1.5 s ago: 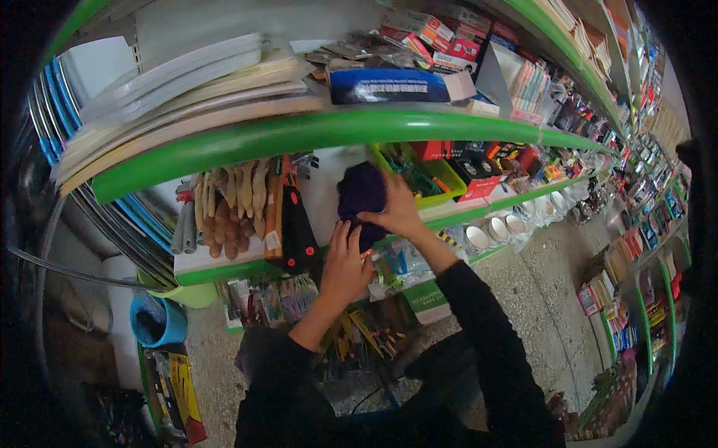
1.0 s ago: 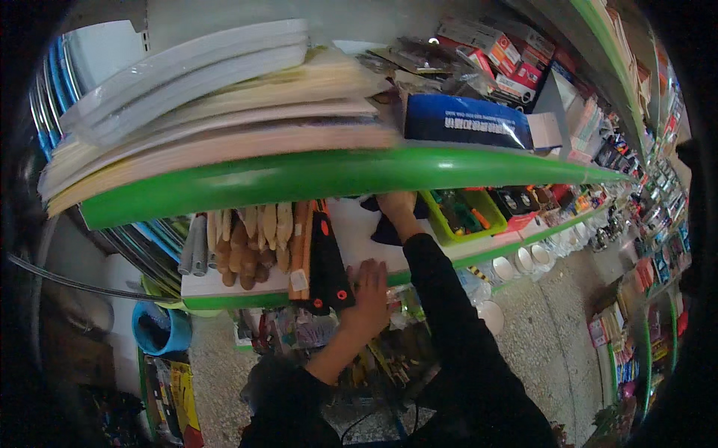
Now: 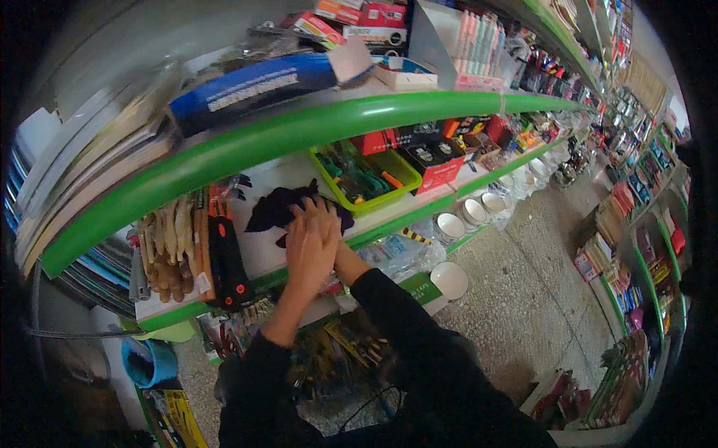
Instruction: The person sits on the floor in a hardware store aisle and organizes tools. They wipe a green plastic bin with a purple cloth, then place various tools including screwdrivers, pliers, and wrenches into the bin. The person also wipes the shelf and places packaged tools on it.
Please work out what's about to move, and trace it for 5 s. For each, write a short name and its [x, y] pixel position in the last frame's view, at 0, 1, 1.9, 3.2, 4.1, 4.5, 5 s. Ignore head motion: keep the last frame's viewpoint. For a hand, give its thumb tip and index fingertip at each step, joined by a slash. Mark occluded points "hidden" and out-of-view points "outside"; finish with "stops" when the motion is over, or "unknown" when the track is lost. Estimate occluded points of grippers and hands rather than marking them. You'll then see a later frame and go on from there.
purple cloth: [286, 211] [313, 226] [308, 222] [297, 210] [310, 189] [356, 181] [323, 181]
green plastic basket: [365, 176] [344, 177] [419, 319] [392, 303] stops
bunch of screwdrivers: [357, 177] [332, 170] [408, 323] [382, 300] stops
orange-handled screwdriver: [389, 178] [363, 184] [434, 349] hidden hidden [399, 322] [399, 322]
left hand: [334, 226]/[317, 213] [303, 167]/[301, 169] [373, 318]/[359, 319] [305, 269]/[292, 244] [315, 258]/[298, 246] [322, 261]/[303, 247] [316, 258]/[300, 246]
right hand: [293, 225]/[294, 206] [296, 256]/[293, 233] [444, 357]/[436, 338] [288, 227]/[290, 205] [298, 183]/[299, 170] [326, 163]/[333, 144] [324, 188]/[328, 166]

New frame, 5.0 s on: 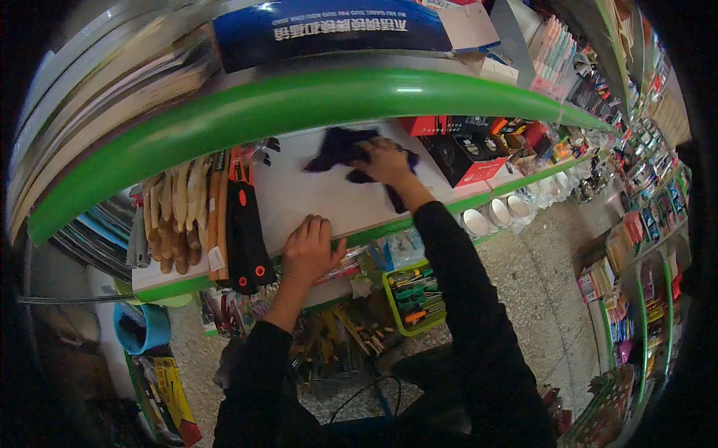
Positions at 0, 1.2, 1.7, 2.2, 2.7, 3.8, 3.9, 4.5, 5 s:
purple cloth: [355, 157] [370, 166] [346, 197] [375, 167] [349, 142] [320, 165] [341, 155] [356, 206] [415, 213]
left hand: [339, 239]/[324, 224] [337, 247]/[324, 219] [341, 249]/[317, 212] [340, 242]/[320, 217] [346, 248]/[323, 220] [336, 242]/[316, 218] [335, 243]/[317, 220] [325, 239]/[314, 217] [307, 267]/[301, 237]
right hand: [354, 164]/[360, 141] [370, 170]/[372, 151] [302, 229]/[298, 209] [370, 160]/[380, 150] [286, 118]/[284, 100] [302, 155]/[312, 138] [328, 145]/[336, 128] [343, 194]/[360, 184] [437, 208]/[456, 203]

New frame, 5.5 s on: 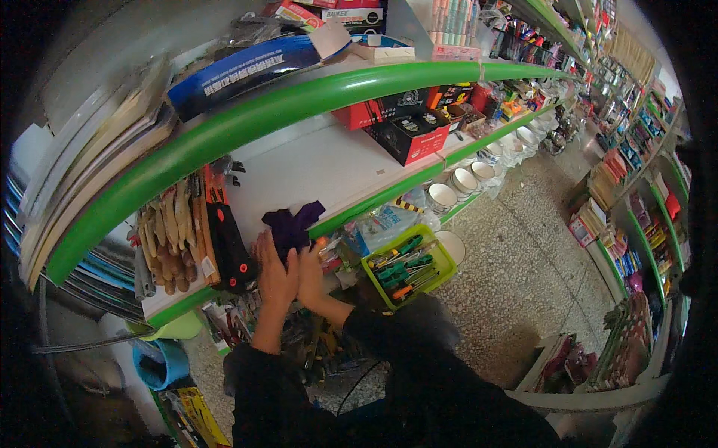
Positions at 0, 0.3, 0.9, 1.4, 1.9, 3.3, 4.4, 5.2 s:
purple cloth: [292, 227] [302, 233] [317, 228] [310, 300] [327, 282] [331, 293] [344, 315] [344, 315]
green plastic basket: [408, 265] [408, 265] [408, 265] [408, 265] [408, 265] [404, 266] [457, 342] [469, 362]
bunch of screwdrivers: [401, 263] [401, 263] [401, 263] [401, 263] [401, 263] [393, 264] [428, 330] [435, 331]
orange-handled screwdriver: [405, 291] [405, 291] [405, 291] [405, 291] [405, 291] [396, 291] [474, 341] hidden
left hand: [292, 250]/[268, 231] [302, 262]/[274, 237] [312, 268]/[289, 250] [324, 327]/[306, 313] [333, 307]/[318, 283] [349, 312]/[338, 305] [399, 341]/[394, 322] [417, 353]/[421, 319]
right hand: [291, 254]/[307, 242] [326, 227]/[348, 212] [324, 228]/[348, 210] [326, 317]/[312, 321] [328, 280]/[323, 279] [403, 293]/[403, 293] [492, 330]/[485, 320] [421, 337]/[464, 290]

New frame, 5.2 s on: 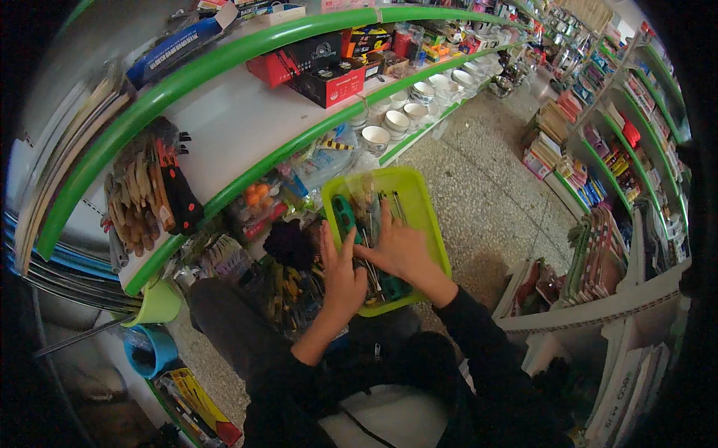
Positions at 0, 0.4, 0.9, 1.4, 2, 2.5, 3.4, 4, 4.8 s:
green plastic basket: [385, 239] [385, 239] [385, 239] [385, 239] [385, 239] [385, 239] [385, 239] [377, 249] [367, 161]
bunch of screwdrivers: [366, 241] [371, 243] [409, 231] [411, 234] [400, 237] [387, 240] [404, 245] [418, 254] [437, 225]
orange-handled screwdriver: hidden hidden [376, 246] [376, 246] [397, 276] [390, 283] hidden hidden [379, 185]
left hand: [354, 266]/[348, 228] [352, 266]/[342, 228] [351, 269]/[343, 239] [379, 265]/[359, 246] [386, 254]/[356, 220] [369, 242]/[355, 232] [407, 268]/[372, 224] [349, 275]/[344, 268] [331, 191]/[326, 179]
right hand: [355, 250]/[391, 202] [360, 243]/[389, 226] [398, 225]/[396, 214] [397, 238]/[395, 224] [388, 232]/[382, 230] [377, 233]/[372, 237] [393, 239]/[381, 233] [423, 233]/[398, 227] [448, 208]/[443, 211]

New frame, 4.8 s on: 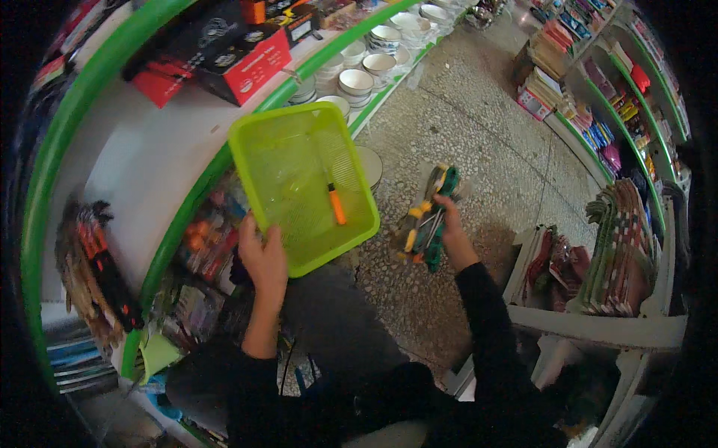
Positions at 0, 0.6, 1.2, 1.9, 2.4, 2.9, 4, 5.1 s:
purple cloth: [257, 266] [257, 266] [257, 266] [257, 266] hidden hidden hidden [207, 281]
green plastic basket: [303, 186] [320, 178] [376, 171] [384, 166] [224, 264] [170, 333] [219, 332] [217, 355]
bunch of screwdrivers: [427, 218] [384, 249] [382, 247] [382, 247] [382, 247] [382, 247] hidden hidden
orange-handled screwdriver: [335, 202] [333, 199] [365, 201] [390, 283] hidden hidden hidden hidden
left hand: [271, 227]/[262, 210] [280, 221]/[275, 201] [338, 211]/[333, 199] [350, 222]/[348, 215] [228, 313]/[222, 316] [194, 377]/[186, 373] [231, 336]/[204, 328] [256, 371]/[199, 316]
right hand: [438, 195]/[432, 198] [388, 232]/[387, 237] [390, 205]/[393, 205] [408, 233]/[416, 239] [376, 167]/[375, 166] [275, 287]/[284, 284] unknown

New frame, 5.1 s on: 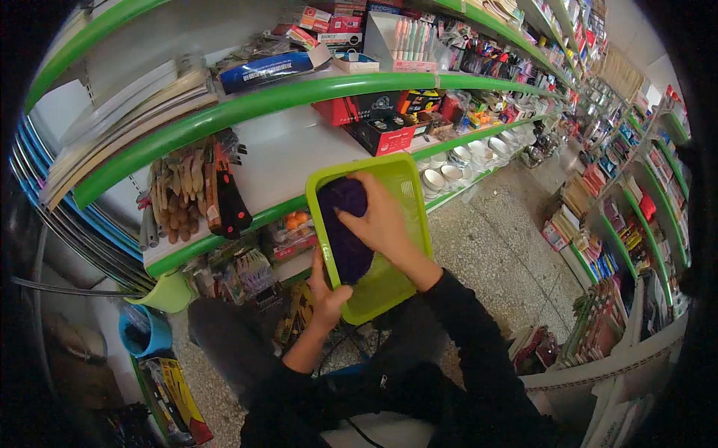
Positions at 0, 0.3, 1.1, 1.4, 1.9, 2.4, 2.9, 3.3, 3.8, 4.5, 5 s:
purple cloth: [346, 224] [331, 255] [320, 223] [345, 226] [334, 241] [326, 254] [330, 240] [320, 252] [351, 256] [340, 243] [341, 242]
green plastic basket: [370, 237] [346, 218] [347, 218] [353, 223] [358, 223] [349, 222] [342, 224] [345, 218] [346, 222] [344, 228] [342, 209]
left hand: [345, 290]/[323, 241] [326, 285]/[297, 228] [319, 290]/[294, 232] [331, 288]/[290, 228] [327, 284]/[300, 226] [316, 274]/[297, 219] [305, 273]/[289, 221] [296, 263]/[290, 211] [303, 268]/[291, 212] [306, 271]/[294, 212] [313, 268]/[280, 206]
right hand: [345, 221]/[352, 178] [335, 271]/[322, 238] [325, 237]/[317, 197] [347, 217]/[367, 179] [338, 240]/[351, 206] [333, 263]/[323, 228] [332, 271]/[332, 228] [323, 269]/[311, 245] [343, 268]/[345, 265] [340, 261]/[340, 256] [332, 242]/[345, 223]

